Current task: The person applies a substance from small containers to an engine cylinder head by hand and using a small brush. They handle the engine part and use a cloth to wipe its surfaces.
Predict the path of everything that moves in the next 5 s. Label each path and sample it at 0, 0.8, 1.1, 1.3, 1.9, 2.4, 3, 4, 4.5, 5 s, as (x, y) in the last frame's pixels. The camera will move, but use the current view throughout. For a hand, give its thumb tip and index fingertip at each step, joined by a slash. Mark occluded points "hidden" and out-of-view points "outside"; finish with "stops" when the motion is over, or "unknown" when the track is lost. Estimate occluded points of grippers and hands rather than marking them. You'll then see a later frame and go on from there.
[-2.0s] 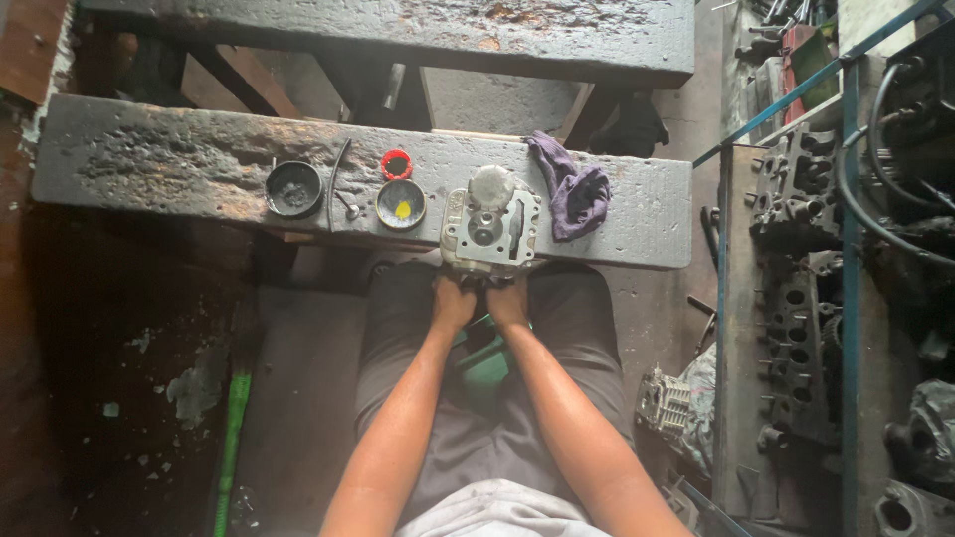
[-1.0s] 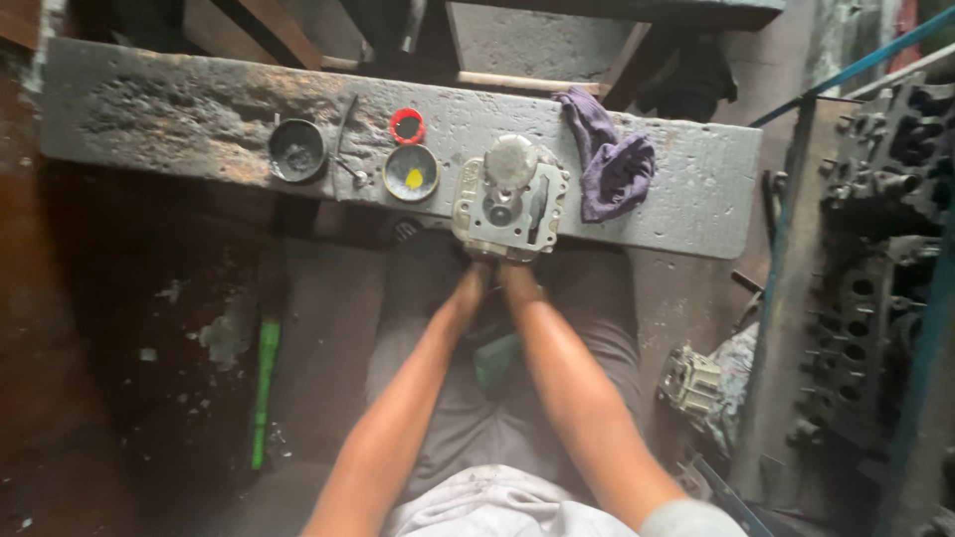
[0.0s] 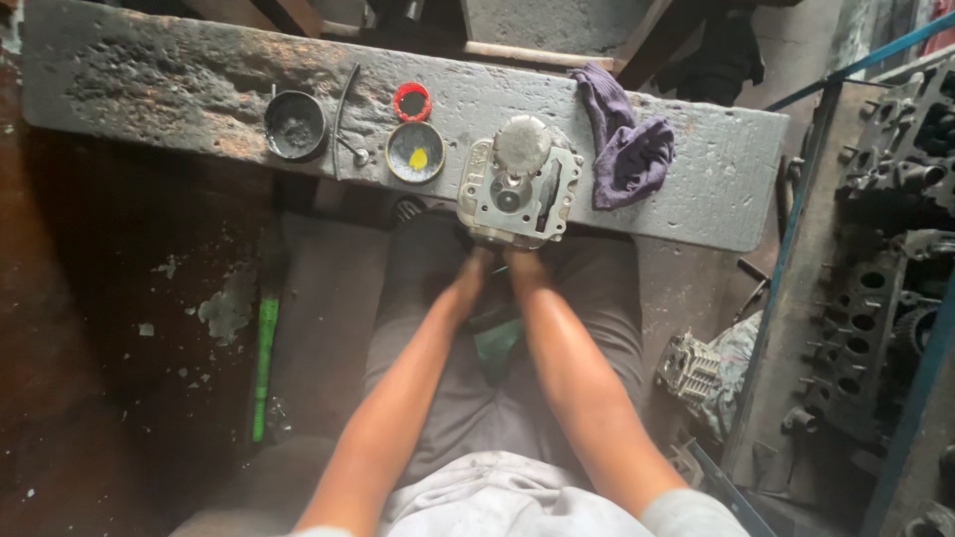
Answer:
left hand: (483, 251)/(494, 248) (492, 259)/(503, 256) (446, 235)/(433, 225) (437, 201)/(412, 166) (439, 209)/(425, 177) (443, 206)/(426, 176) (438, 215)/(413, 183) (502, 261)/(493, 226) (502, 260)/(492, 228) (583, 287)/(565, 245)
right hand: (514, 216)/(504, 212) (518, 213)/(516, 204) (533, 205)/(540, 193) (524, 246)/(530, 225) (504, 261)/(510, 250) (502, 268)/(502, 253) (504, 268)/(503, 251) (491, 255)/(494, 237) (496, 257)/(498, 243) (492, 262)/(493, 249)

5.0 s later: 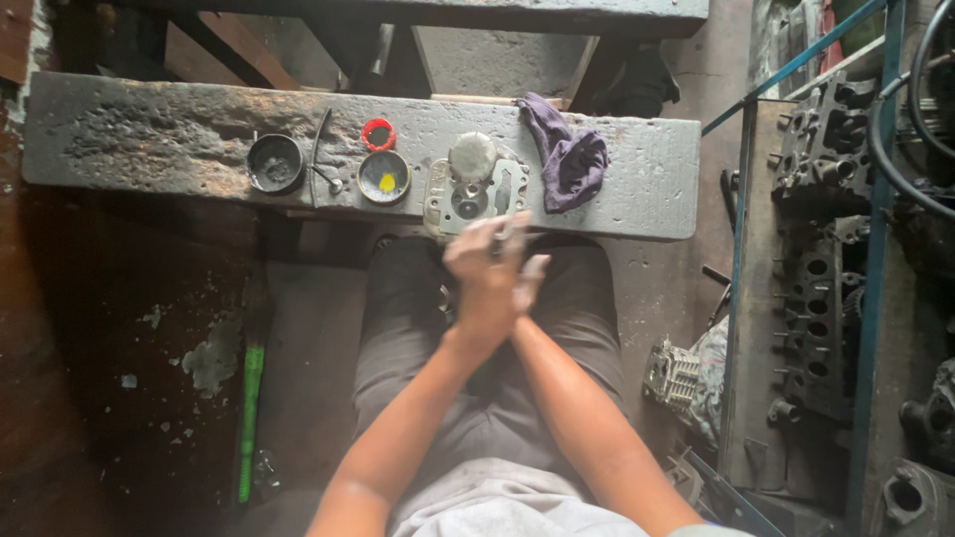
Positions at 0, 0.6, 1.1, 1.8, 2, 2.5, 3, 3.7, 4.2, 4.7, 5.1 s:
left hand: (540, 256)/(516, 215) (605, 202)/(596, 171) (472, 256)/(460, 247) (471, 253)/(457, 239) (464, 255)/(453, 237) (471, 258)/(463, 246) (467, 265)/(469, 252) (458, 255)/(460, 265) (462, 262)/(475, 270) (463, 268)/(476, 268) (464, 273)/(476, 278)
right hand: (469, 264)/(470, 253) (472, 274)/(471, 260) (472, 263)/(474, 256) (459, 278)/(485, 251) (469, 279)/(490, 254) (486, 274)/(497, 254) (492, 245)/(499, 235) (459, 269)/(461, 265) (472, 253)/(474, 251) (480, 243)/(481, 241) (479, 243)/(480, 242)

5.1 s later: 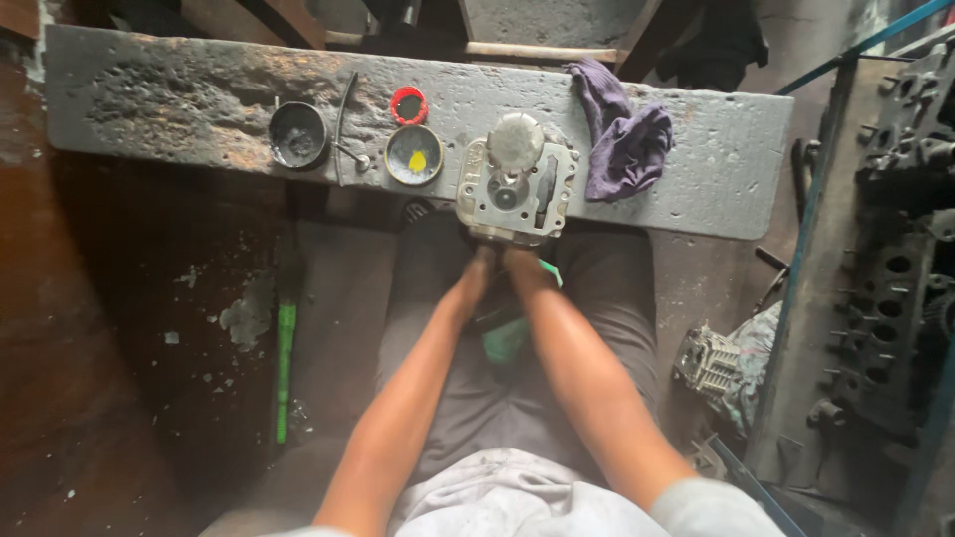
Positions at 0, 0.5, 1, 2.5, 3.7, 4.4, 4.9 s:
left hand: (489, 250)/(502, 254) (488, 247)/(495, 243) (491, 254)/(507, 253) (474, 236)/(481, 236) (487, 246)/(501, 239) (416, 223)/(401, 213) (427, 204)/(409, 173)
right hand: (506, 217)/(507, 214) (513, 216)/(513, 213) (517, 213)/(516, 210) (505, 216)/(498, 218) (515, 211)/(517, 208) (521, 194)/(532, 179) (550, 258)/(556, 238)

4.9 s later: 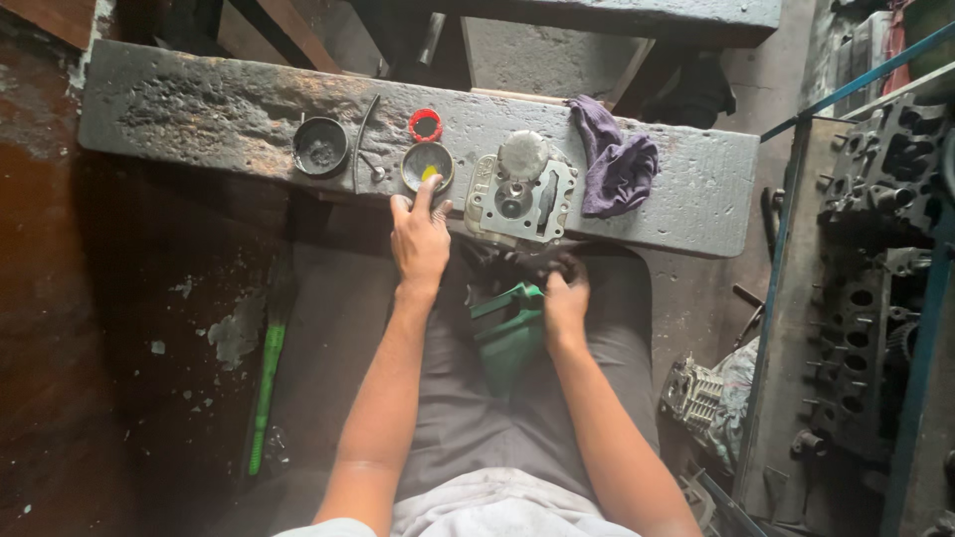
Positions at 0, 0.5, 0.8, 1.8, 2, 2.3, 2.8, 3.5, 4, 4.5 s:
left hand: (449, 205)/(436, 176) (451, 203)/(435, 177) (473, 232)/(443, 194) (520, 262)/(505, 212) (523, 261)/(501, 207) (516, 263)/(499, 212) (515, 264)/(504, 210) (651, 218)/(639, 174) (662, 209)/(644, 187) (493, 249)/(483, 233)
right hand: (556, 266)/(561, 249) (507, 265)/(512, 251) (508, 271)/(504, 256) (505, 258)/(506, 242) (504, 260)/(505, 256) (504, 255)/(502, 234) (500, 258)/(500, 240) (517, 267)/(512, 264) (512, 269)/(510, 259) (505, 269)/(504, 257)

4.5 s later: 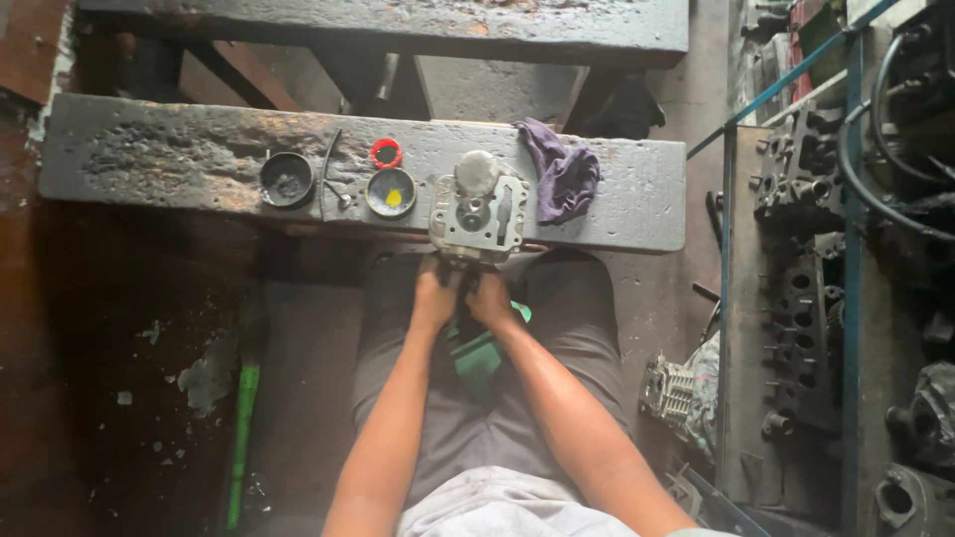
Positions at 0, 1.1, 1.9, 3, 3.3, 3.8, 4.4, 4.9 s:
left hand: (459, 270)/(449, 255) (470, 271)/(461, 257) (471, 271)/(462, 259) (471, 272)/(466, 260) (472, 273)/(466, 259) (472, 281)/(457, 260) (456, 284)/(466, 290) (452, 290)/(464, 291)
right hand: (473, 291)/(471, 280) (476, 286)/(483, 281) (488, 276)/(492, 274) (489, 285)/(489, 279) (491, 278)/(495, 271) (493, 277)/(495, 273) (455, 278)/(458, 272) (457, 257)/(460, 254)

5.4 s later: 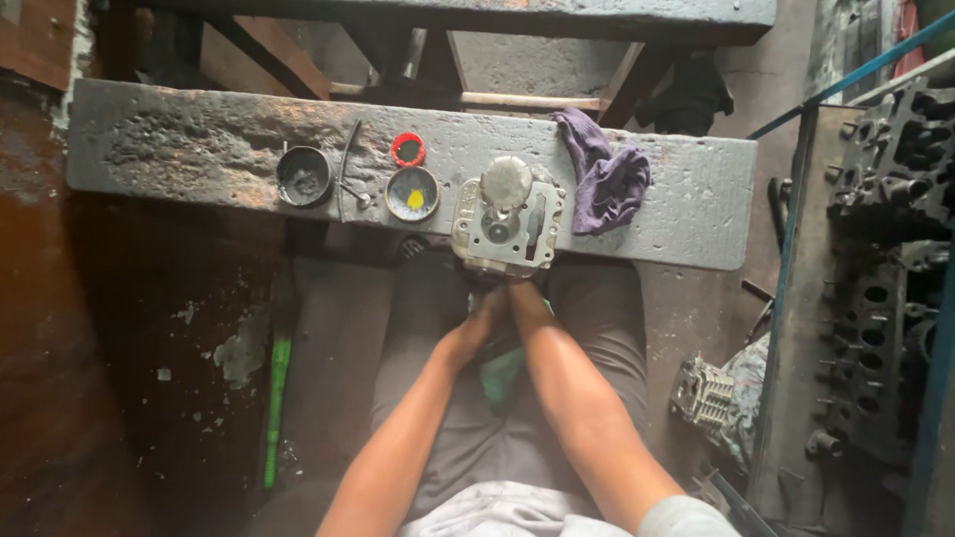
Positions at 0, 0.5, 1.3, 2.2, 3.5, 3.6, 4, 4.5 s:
short grey rubber hose: hidden hidden hidden hidden hidden hidden (435, 293) (384, 306)
left hand: (493, 299)/(501, 292) (485, 312)/(484, 322) (408, 273)/(407, 276) (487, 252)/(483, 256) (493, 271)/(486, 274) (489, 274)/(481, 278) (446, 291)/(436, 295) (393, 313)/(375, 299)
right hand: (492, 235)/(490, 232) (477, 277)/(467, 286) (626, 249)/(653, 237) (590, 293)/(629, 255) (583, 289)/(639, 263) (580, 289)/(639, 262) (582, 292)/(643, 269) (593, 299)/(630, 266)

